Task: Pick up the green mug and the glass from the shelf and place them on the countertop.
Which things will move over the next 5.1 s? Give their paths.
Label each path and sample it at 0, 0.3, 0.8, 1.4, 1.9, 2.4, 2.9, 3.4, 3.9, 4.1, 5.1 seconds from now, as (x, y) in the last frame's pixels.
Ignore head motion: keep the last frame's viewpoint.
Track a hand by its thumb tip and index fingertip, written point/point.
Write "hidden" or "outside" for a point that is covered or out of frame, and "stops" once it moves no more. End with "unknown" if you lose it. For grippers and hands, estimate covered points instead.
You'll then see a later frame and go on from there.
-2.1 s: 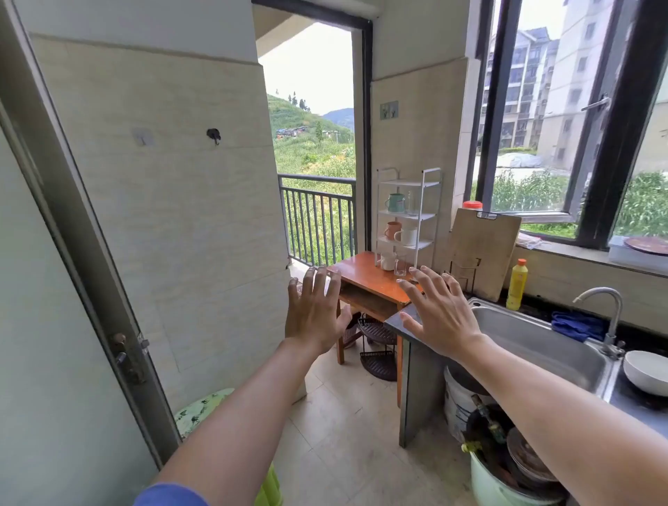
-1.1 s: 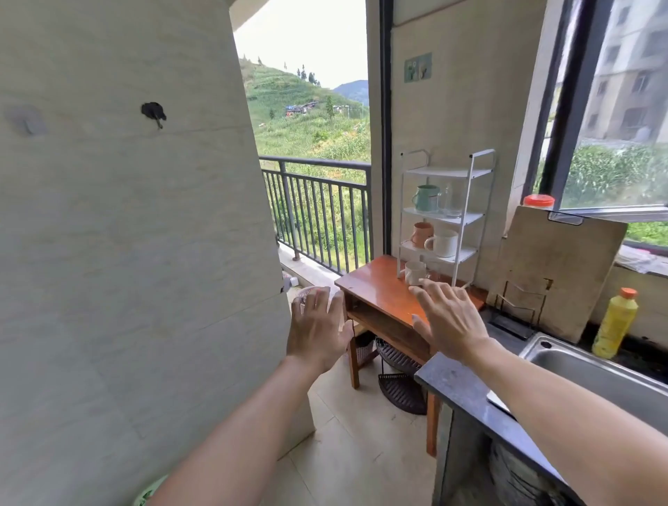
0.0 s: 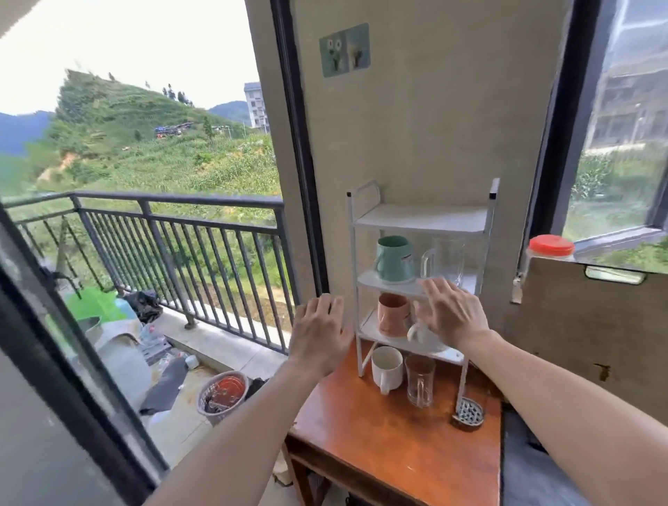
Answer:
green mug: (395, 259) (395, 259) (395, 259) (388, 263) (384, 286) (546, 393) outside hidden hidden hidden hidden
large clear glass mug: (446, 260) (446, 260) (446, 260) (441, 264) (449, 302) outside hidden hidden hidden hidden hidden
left hand: (352, 321)/(341, 300) (367, 284)/(362, 272) (381, 263)/(377, 259) (385, 272)/(375, 271) (384, 300)/(365, 298) (530, 416)/(514, 396) outside unknown
right hand: (419, 303)/(423, 284) (419, 268)/(433, 267) (421, 262)/(425, 273) (424, 261)/(434, 281) (432, 302)/(452, 321) (660, 490)/outside unknown

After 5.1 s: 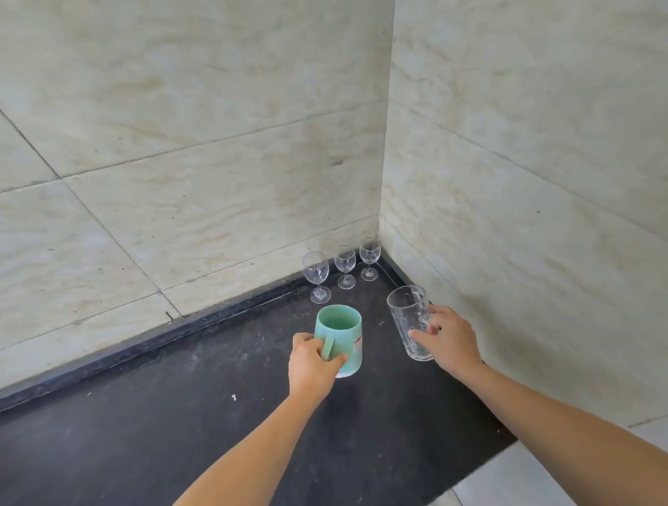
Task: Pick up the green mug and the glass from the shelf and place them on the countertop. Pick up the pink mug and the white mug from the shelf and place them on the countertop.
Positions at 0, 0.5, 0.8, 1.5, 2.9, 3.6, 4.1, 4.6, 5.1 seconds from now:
green mug: (340, 337) (346, 300) (349, 294) (353, 300) stops
large clear glass mug: (411, 321) (387, 285) (385, 278) (389, 284) stops
left hand: (344, 355)/(329, 351) (352, 311)/(341, 313) (357, 307)/(349, 310) (348, 300)/(339, 305) unknown
right hand: (413, 335)/(438, 343) (387, 293)/(402, 296) (384, 288)/(399, 290) (396, 279)/(405, 276) unknown

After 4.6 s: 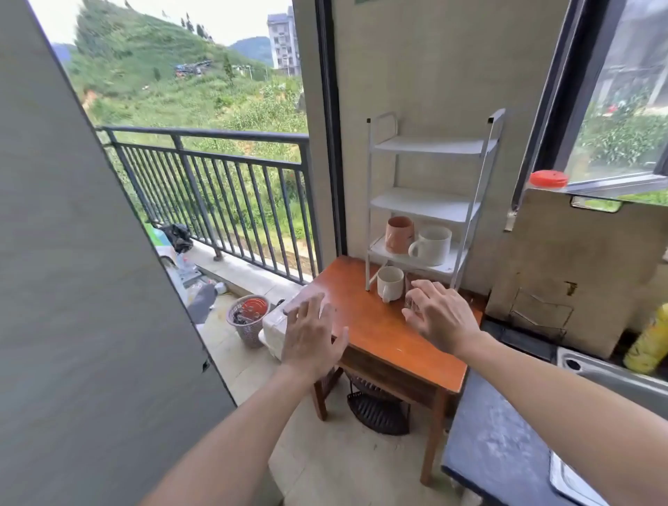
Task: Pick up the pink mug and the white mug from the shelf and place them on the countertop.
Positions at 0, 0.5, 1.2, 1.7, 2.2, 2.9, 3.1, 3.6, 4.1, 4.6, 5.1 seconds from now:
pink mug: (399, 235) (399, 235) (397, 234) (397, 235) (409, 253) (632, 431) outside hidden hidden hidden hidden
large white printed mug: (433, 244) (433, 244) (433, 246) (433, 246) (445, 275) outside outside hidden hidden hidden hidden
left hand: (346, 327)/(333, 309) (369, 252)/(360, 243) (390, 235)/(389, 235) (391, 243)/(381, 243) (400, 263)/(391, 261) (590, 435)/(569, 417) outside unknown
right hand: (407, 314)/(414, 300) (414, 254)/(423, 253) (413, 242)/(422, 255) (424, 241)/(425, 250) (431, 276)/(438, 285) outside outside unknown

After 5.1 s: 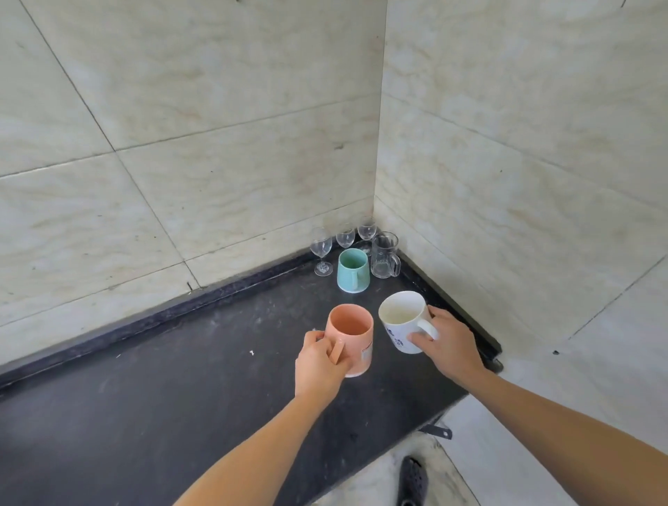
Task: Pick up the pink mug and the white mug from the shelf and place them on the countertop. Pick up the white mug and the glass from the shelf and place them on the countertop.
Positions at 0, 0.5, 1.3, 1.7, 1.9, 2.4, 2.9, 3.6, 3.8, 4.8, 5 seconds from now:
pink mug: (351, 337) (368, 304) (376, 309) stops
large white printed mug: (405, 320) (406, 288) (412, 295) stops
left hand: (350, 356)/(336, 343) (374, 309)/(359, 309) (381, 312)/(371, 315) (315, 277)/(304, 278) (246, 285)/(233, 289) outside unknown
right hand: (410, 335)/(417, 315) (411, 293)/(413, 289) (422, 298)/(429, 296) (357, 254)/(358, 243) (289, 257)/(288, 246) (127, 438)/(120, 418) unknown

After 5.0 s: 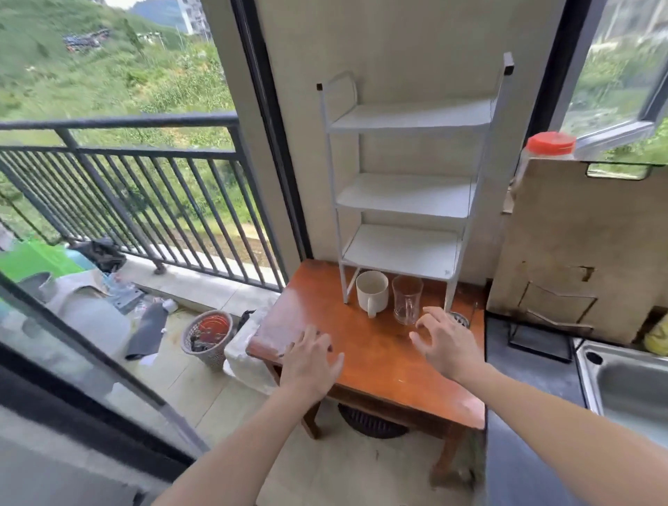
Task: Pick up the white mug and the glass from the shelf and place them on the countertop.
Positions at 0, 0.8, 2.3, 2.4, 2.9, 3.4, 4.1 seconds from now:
small white mug: (373, 292) (369, 294) outside outside hidden hidden hidden
small flared glass mug: (407, 299) (408, 309) outside outside hidden hidden hidden
left hand: (342, 351)/(332, 351) (371, 300)/(368, 307) outside outside unknown
right hand: (412, 333)/(419, 329) (410, 307)/(414, 311) outside outside unknown

